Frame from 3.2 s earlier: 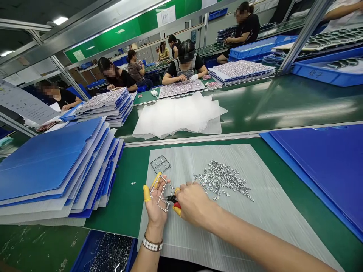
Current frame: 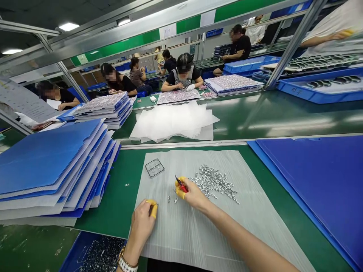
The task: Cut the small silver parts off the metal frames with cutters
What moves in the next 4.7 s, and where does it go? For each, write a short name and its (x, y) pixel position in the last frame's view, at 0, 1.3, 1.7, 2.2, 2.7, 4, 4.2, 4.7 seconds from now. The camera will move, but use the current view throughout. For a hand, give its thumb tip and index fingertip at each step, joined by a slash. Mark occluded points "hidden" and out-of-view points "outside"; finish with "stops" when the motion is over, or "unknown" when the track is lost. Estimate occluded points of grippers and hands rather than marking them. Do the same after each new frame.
red-handled cutters: (182, 186) (175, 186) (175, 187) (177, 190) (177, 186) (188, 191) (184, 196) (184, 198)
small silver parts: (170, 199) (166, 191) (166, 190) (168, 191) (170, 192) (169, 195) (171, 195) (173, 195)
left hand: (155, 205)/(156, 207) (165, 188)/(163, 188) (165, 188)/(163, 187) (166, 188)/(164, 188) (169, 191)/(167, 189) stops
right hand: (177, 191)/(176, 186) (165, 188)/(167, 181) (165, 188)/(167, 182) (167, 192)/(169, 186) (169, 186)/(171, 185) (181, 191)/(179, 188) (178, 193)/(176, 191) (179, 194)/(178, 194)

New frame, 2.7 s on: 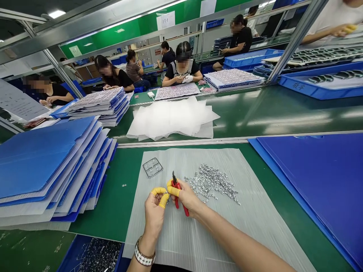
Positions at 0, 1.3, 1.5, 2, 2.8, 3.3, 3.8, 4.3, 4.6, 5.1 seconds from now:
red-handled cutters: (176, 187) (188, 193) (184, 199) (184, 200) (178, 206) (178, 206) (192, 184) (188, 188) (185, 187) (184, 188)
small silver parts: (168, 193) (168, 197) (170, 196) (172, 196) (168, 202) (169, 203) (172, 195) (176, 187) stops
left hand: (168, 193)/(165, 191) (169, 194)/(165, 191) (169, 194)/(166, 192) (170, 193)/(168, 191) (168, 186)/(171, 182) (164, 203)/(170, 199) (162, 196)/(163, 192) (174, 187)/(170, 185) stops
right hand: (168, 188)/(170, 186) (181, 193)/(178, 189) (177, 195)/(175, 193) (179, 196)/(177, 196) (186, 205)/(177, 203) (183, 203)/(177, 203) (182, 186)/(183, 182) (177, 187)/(179, 181) (174, 187)/(177, 181) (173, 188)/(175, 182)

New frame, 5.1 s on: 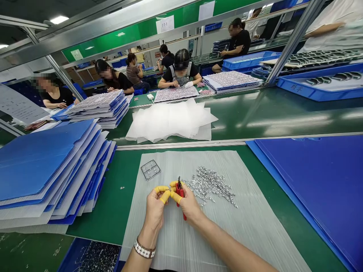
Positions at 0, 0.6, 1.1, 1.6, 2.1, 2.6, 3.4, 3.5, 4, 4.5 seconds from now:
red-handled cutters: (180, 190) (181, 191) (189, 189) (198, 193) (196, 200) (195, 202) (198, 201) (198, 201) (199, 196) (196, 186)
small silver parts: (170, 190) (173, 195) (178, 192) (183, 189) (183, 195) (182, 199) (182, 201) (181, 200) (184, 195) (189, 195)
left hand: (170, 190)/(167, 189) (175, 197)/(172, 195) (178, 194)/(175, 192) (183, 191)/(179, 187) (184, 196)/(179, 194) (182, 199)/(180, 198) (182, 202)/(179, 200) (182, 201)/(179, 199) (185, 196)/(181, 194) (190, 196)/(188, 192)
right hand: (169, 191)/(172, 184) (173, 191)/(175, 191) (181, 192)/(181, 187) (198, 196)/(198, 196) (200, 201)/(200, 202) (201, 203)/(196, 201) (203, 203)/(199, 201) (203, 202)/(200, 201) (201, 198)/(202, 199) (187, 188)/(188, 187)

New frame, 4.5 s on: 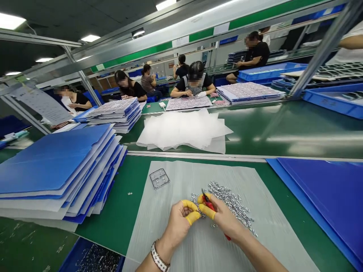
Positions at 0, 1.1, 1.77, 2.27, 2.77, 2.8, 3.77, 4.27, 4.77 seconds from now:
red-handled cutters: (208, 203) (193, 196) hidden hidden (181, 227) (180, 226) (169, 218) (169, 219) (176, 210)
square metal grid frame: hidden (158, 183) (155, 201) (152, 208) (148, 214) (149, 211) (160, 215) (162, 214) (164, 216)
left hand: (201, 213)/(199, 209) (149, 176)/(154, 175) (159, 197)/(149, 183) unknown
right hand: (198, 204)/(199, 203) (183, 196)/(183, 190) unknown

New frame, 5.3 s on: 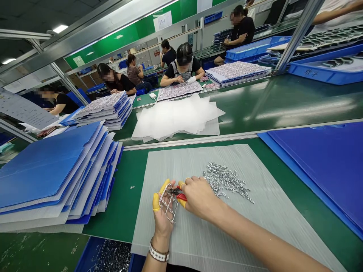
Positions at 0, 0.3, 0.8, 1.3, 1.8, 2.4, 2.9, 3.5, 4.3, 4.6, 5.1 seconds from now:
red-handled cutters: (179, 194) (179, 194) (183, 199) (182, 198) (183, 201) (178, 206) (180, 204) (188, 195) (173, 200) stops
square metal grid frame: (168, 202) (168, 202) (165, 199) (167, 199) (164, 197) (166, 197) (164, 197) (174, 208) (165, 200) stops
left hand: (156, 191)/(169, 182) (156, 191)/(169, 183) (150, 187)/(165, 179) (152, 189)/(166, 180) (149, 187)/(163, 179) (152, 187)/(164, 179) (151, 188)/(162, 179) (141, 189)/(155, 181) (151, 187)/(167, 180) (152, 188)/(167, 180) (153, 189)/(167, 181)
right hand: (180, 195)/(183, 190) (180, 195)/(184, 191) (185, 200)/(189, 195) (185, 200)/(188, 194) (185, 202)/(188, 196) (181, 208)/(183, 201) (185, 205)/(187, 201) (185, 200)/(185, 199) (173, 205)/(177, 198) (172, 206)/(176, 196) (174, 206)/(178, 198)

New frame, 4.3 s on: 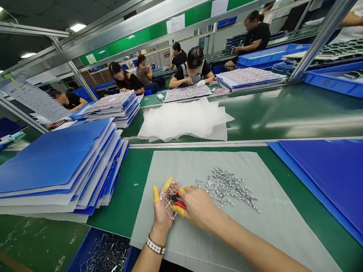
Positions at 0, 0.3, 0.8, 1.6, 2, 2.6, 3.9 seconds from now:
red-handled cutters: (178, 201) (177, 202) (178, 202) (182, 196) (183, 196) (185, 200) (179, 206)
right hand: (177, 205)/(181, 199) (177, 206)/(180, 197) (178, 207)/(183, 199) (181, 198)/(188, 193) (181, 198)/(188, 194) (185, 203)/(192, 199) (180, 210)/(186, 204)

